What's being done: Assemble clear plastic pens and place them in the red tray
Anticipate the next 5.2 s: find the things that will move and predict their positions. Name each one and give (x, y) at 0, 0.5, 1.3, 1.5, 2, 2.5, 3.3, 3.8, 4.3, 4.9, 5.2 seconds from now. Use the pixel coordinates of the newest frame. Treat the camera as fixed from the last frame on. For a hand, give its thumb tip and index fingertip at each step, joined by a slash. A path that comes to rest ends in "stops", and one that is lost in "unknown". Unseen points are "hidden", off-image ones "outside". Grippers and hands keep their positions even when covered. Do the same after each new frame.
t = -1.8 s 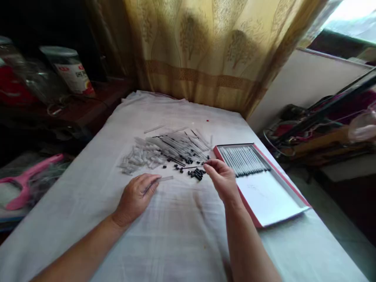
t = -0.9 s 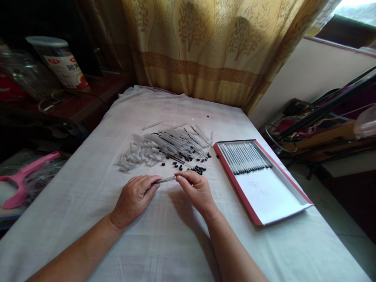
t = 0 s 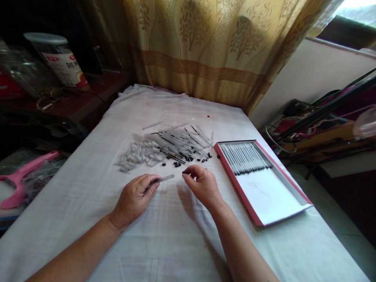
clear pen barrel: (162, 179) (170, 186) (171, 186) (170, 187) (170, 188) (172, 189) (170, 186) stops
black end plug: (184, 172) (183, 184) (182, 185) (181, 186) (181, 188) (181, 190) (182, 186) (186, 184) stops
left hand: (158, 184)/(160, 179) (163, 190)/(166, 184) (163, 189)/(168, 185) (163, 190)/(169, 185) (162, 190)/(167, 185) (163, 191)/(168, 187) (164, 191)/(166, 182) (161, 189)/(158, 181) (159, 187)/(157, 181) (157, 184)/(154, 186) (157, 186)/(159, 183)
right hand: (185, 174)/(184, 175) (185, 183)/(184, 182) (186, 189)/(180, 185) (185, 188)/(179, 185) (183, 190)/(179, 189) (183, 188)/(182, 198) (185, 189)/(182, 188) (187, 187)/(184, 185) stops

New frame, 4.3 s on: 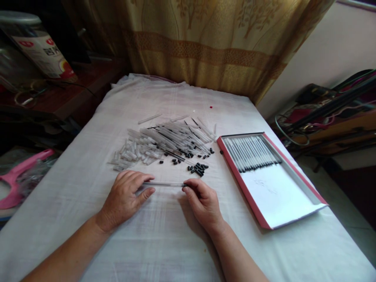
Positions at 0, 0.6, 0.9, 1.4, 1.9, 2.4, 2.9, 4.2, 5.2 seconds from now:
clear pen barrel: (164, 184) (166, 185) (167, 185) (167, 186) (167, 185) (170, 184) (170, 182) (170, 180) (175, 186)
left hand: (154, 189)/(152, 181) (152, 185)/(151, 186) (152, 187)/(155, 183) (155, 187)/(153, 183) (155, 187)/(156, 184) (154, 187)/(157, 183) (156, 186)/(158, 182) (127, 166)/(126, 163) (160, 187)/(164, 182)
right hand: (186, 188)/(183, 185) (186, 187)/(183, 185) (188, 186)/(185, 183) (186, 186)/(184, 189) (186, 185)/(184, 188) (187, 182)/(187, 192) (187, 184)/(183, 183) (190, 183)/(185, 177) (190, 191)/(184, 186)

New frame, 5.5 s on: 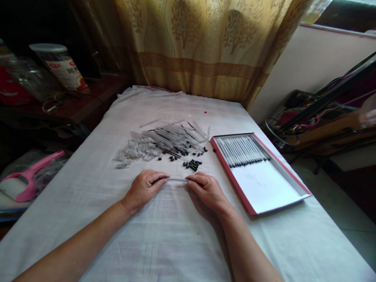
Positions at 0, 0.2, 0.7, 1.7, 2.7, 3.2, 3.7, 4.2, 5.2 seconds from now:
clear pen barrel: (177, 179) (176, 179) (178, 172) (227, 153) hidden hidden hidden hidden hidden
clear pen barrel: hidden hidden hidden hidden hidden (198, 135) (167, 167) (157, 168) (153, 167)
left hand: (167, 179)/(170, 178) (167, 180)/(169, 179) (162, 174)/(165, 165) (163, 177)/(167, 171) (162, 177)/(167, 172) (162, 176)/(167, 172) (156, 175)/(159, 163) (146, 174)/(148, 171) (142, 170)/(144, 168)
right hand: (189, 182)/(183, 181) (187, 181)/(181, 181) (193, 176)/(187, 174) (232, 154)/(230, 154) (195, 143)/(196, 145) (201, 141)/(200, 143) (181, 168)/(180, 168) (184, 159)/(185, 161) (202, 163)/(202, 163)

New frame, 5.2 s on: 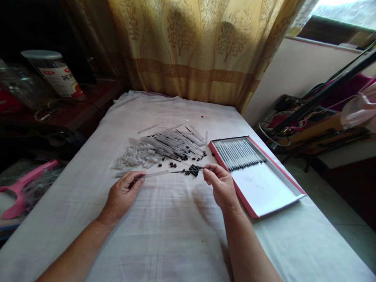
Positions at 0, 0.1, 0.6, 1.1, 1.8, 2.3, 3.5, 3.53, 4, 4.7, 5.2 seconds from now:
clear pen barrel: (154, 175) (154, 175) (162, 182) (158, 178) (165, 183) stops
black end plug: hidden hidden hidden (184, 169) (181, 182) (182, 183) stops
left hand: (143, 179)/(144, 176) (143, 179)/(145, 176) (152, 188)/(155, 181) (148, 185)/(149, 179) (152, 188)/(155, 183) (154, 190)/(158, 185) (155, 191)/(153, 180) (154, 190)/(152, 183) stops
right hand: (203, 169)/(203, 169) (203, 169)/(203, 168) (180, 182)/(177, 176) (183, 172)/(184, 173) (184, 183)/(181, 180) (184, 186)/(178, 179) (185, 185)/(182, 190) (185, 185)/(182, 190) (186, 184)/(183, 187) (185, 185)/(182, 188) (184, 184)/(182, 190)

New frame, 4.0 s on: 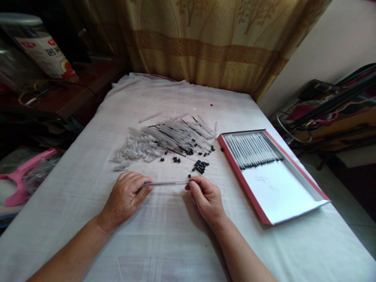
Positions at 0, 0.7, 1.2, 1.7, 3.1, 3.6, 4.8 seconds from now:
clear pen barrel: (168, 183) (166, 183) (167, 184) (165, 183) (169, 180) (168, 182) (180, 172)
clear pen cap: hidden hidden hidden hidden (135, 179) (139, 180) (166, 168)
left hand: (153, 187)/(152, 184) (153, 186)/(151, 180) (153, 186)/(151, 183) (153, 185)/(151, 183) (134, 182)/(134, 175) (138, 184)/(137, 178) (147, 179)/(148, 165)
right hand: (191, 183)/(186, 186) (189, 184)/(185, 187) (188, 183)/(185, 189) (189, 184)/(185, 184) (187, 185)/(183, 181) (187, 187)/(182, 183) (202, 179)/(194, 174)

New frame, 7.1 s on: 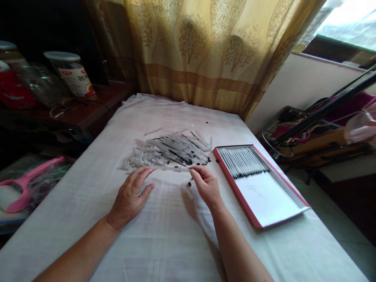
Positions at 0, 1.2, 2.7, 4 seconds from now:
clear pen barrel: (173, 168) (162, 178) (162, 179) (169, 186)
thin ink refill: hidden (195, 164) (176, 173) hidden
left hand: (152, 183)/(154, 169) (152, 184)/(154, 180) (153, 186)/(157, 181) (158, 192)/(161, 186)
right hand: (192, 170)/(188, 170) (217, 163)/(213, 163) (181, 177)/(174, 170) (186, 186)/(181, 184)

